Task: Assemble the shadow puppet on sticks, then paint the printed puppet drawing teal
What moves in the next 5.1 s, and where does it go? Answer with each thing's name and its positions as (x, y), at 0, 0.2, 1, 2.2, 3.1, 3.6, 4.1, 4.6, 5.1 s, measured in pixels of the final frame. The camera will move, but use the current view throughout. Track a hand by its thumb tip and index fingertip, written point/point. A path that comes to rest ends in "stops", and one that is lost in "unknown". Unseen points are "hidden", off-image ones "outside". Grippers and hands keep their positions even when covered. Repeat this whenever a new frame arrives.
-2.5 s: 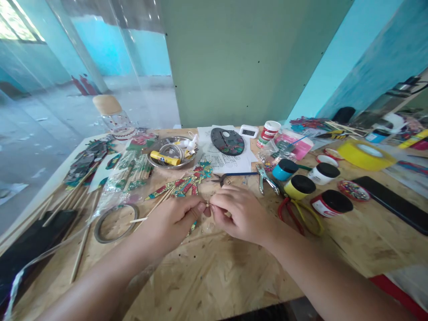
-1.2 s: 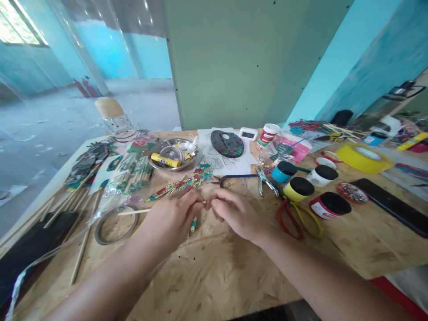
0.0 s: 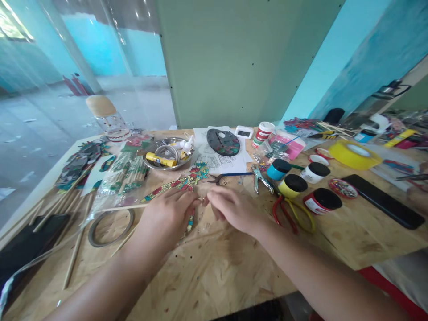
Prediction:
colorful shadow puppet: (186, 187) (187, 207) (177, 214) (183, 210) (184, 209) (184, 211) stops
wooden puppet control stick: (137, 207) (128, 213) hidden (129, 206) (128, 209) (121, 198) (129, 200) stops
dark blue-handled needle-nose pliers: (224, 177) (224, 177) (228, 175) (218, 189) (217, 191) (217, 195) (217, 190) stops
left hand: (193, 201)/(196, 203) (186, 190)/(189, 187) (177, 180)/(186, 187) (183, 187)/(190, 189) (186, 185)/(192, 191) (182, 188)/(189, 185) (184, 185)/(192, 187) stops
right hand: (209, 194)/(208, 206) (233, 171)/(231, 169) (233, 178)/(224, 169) (216, 195)/(209, 174) (221, 196)/(209, 177) (209, 201)/(206, 191) (216, 195)/(211, 174) stops

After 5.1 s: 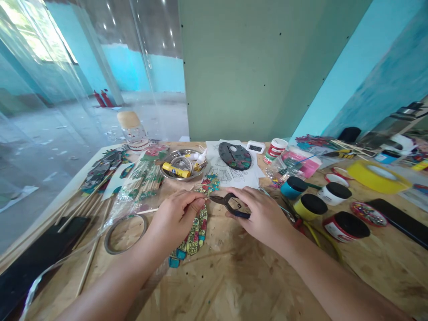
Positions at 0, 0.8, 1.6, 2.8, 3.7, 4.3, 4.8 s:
wooden puppet control stick: (148, 210) (139, 202) (150, 211) (148, 211) (143, 204) stops
dark blue-handled needle-nose pliers: (231, 204) (229, 213) (229, 205) (228, 206) (228, 214) (230, 204) (229, 207)
right hand: (230, 211)/(225, 190) (220, 219)/(216, 216) (224, 213)/(222, 191) (225, 213)/(225, 188) (222, 220)/(220, 208) (229, 210)/(228, 186) (225, 213)/(225, 190)

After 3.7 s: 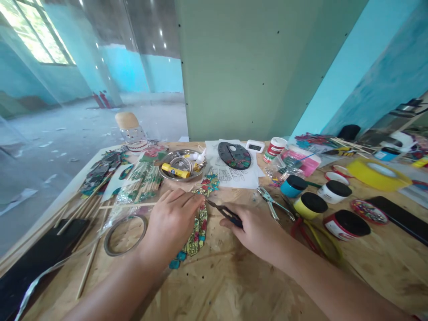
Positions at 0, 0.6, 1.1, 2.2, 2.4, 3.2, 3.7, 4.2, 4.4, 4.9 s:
wooden puppet control stick: (142, 205) (146, 209) (144, 206) (145, 205) (147, 209) (147, 208) (147, 209) (139, 200) (145, 209) (148, 213)
dark blue-handled needle-nose pliers: (228, 214) (229, 204) (228, 207) (227, 207) (228, 205) (228, 207) (228, 206) (227, 216) (227, 209) (229, 206)
right hand: (222, 220)/(219, 208) (228, 210)/(227, 186) (225, 213)/(224, 190) (222, 215)/(221, 194) (229, 210)/(226, 187) (227, 213)/(222, 190) (226, 213)/(223, 191) (220, 223)/(216, 230) (220, 217)/(219, 197) (232, 213)/(224, 190)

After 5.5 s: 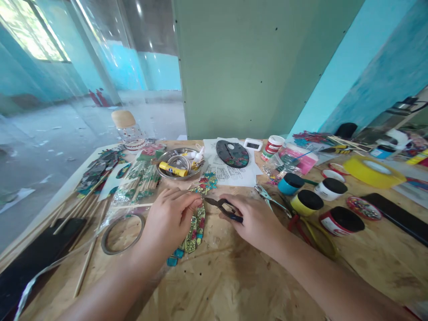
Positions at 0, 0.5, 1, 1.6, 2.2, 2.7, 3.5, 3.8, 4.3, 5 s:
right hand: (224, 214)/(218, 198) (218, 216)/(216, 197) (231, 208)/(225, 186) (227, 211)/(221, 188) (216, 220)/(216, 197) (225, 210)/(222, 188) (221, 220)/(218, 212) (217, 222)/(213, 216) (232, 209)/(225, 186) (223, 216)/(218, 198)

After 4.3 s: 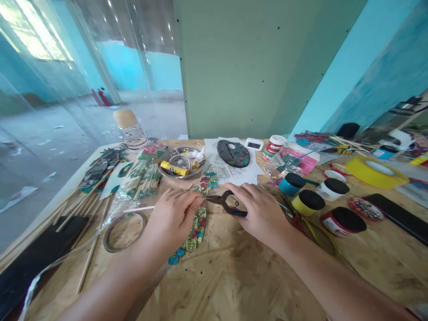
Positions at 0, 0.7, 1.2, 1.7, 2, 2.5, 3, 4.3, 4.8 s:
wooden puppet control stick: (144, 208) (144, 206) (145, 206) (145, 219) (147, 206) (148, 206) (147, 207) (138, 200) (142, 208)
dark blue-handled needle-nose pliers: (228, 202) (227, 207) (225, 208) (229, 203) (229, 204) (229, 203) (229, 203) (226, 213) (227, 205)
left hand: (200, 199)/(199, 206) (197, 199)/(202, 203) (198, 199)/(200, 203) (200, 198)/(201, 206) (201, 198)/(203, 204) (201, 200)/(205, 200) (200, 200)/(204, 201) (195, 198)/(200, 197) (198, 198)/(199, 204)
right hand: (233, 208)/(226, 185) (224, 215)/(219, 197) (218, 217)/(216, 198) (228, 209)/(223, 186) (231, 210)/(222, 186) (232, 210)/(224, 186) (231, 210)/(222, 187) (217, 221)/(216, 212) (223, 212)/(220, 190)

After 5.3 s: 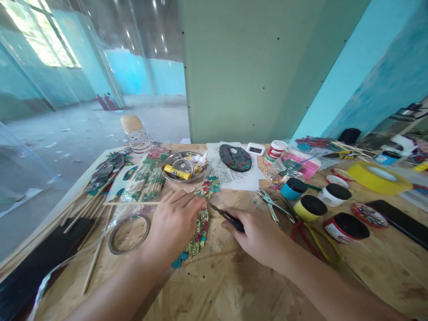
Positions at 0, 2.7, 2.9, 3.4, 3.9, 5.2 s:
wooden puppet control stick: (144, 203) (144, 218) (143, 219) (148, 217) (146, 244) (146, 244)
dark blue-handled needle-nose pliers: (229, 218) (321, 202) stops
small clear bag of brass fasteners: (275, 173) (297, 169) (294, 170) (331, 172) (208, 197) (216, 202)
left hand: (198, 204)/(205, 206) (200, 204)/(198, 213) (200, 204)/(197, 211) (200, 207)/(199, 208) (216, 203)/(213, 193) (220, 210)/(216, 203)
right hand: (225, 223)/(224, 220) (302, 170)/(303, 166) (303, 177)/(306, 174) (334, 168)/(331, 169) (225, 179)/(217, 187) (244, 180)/(223, 181)

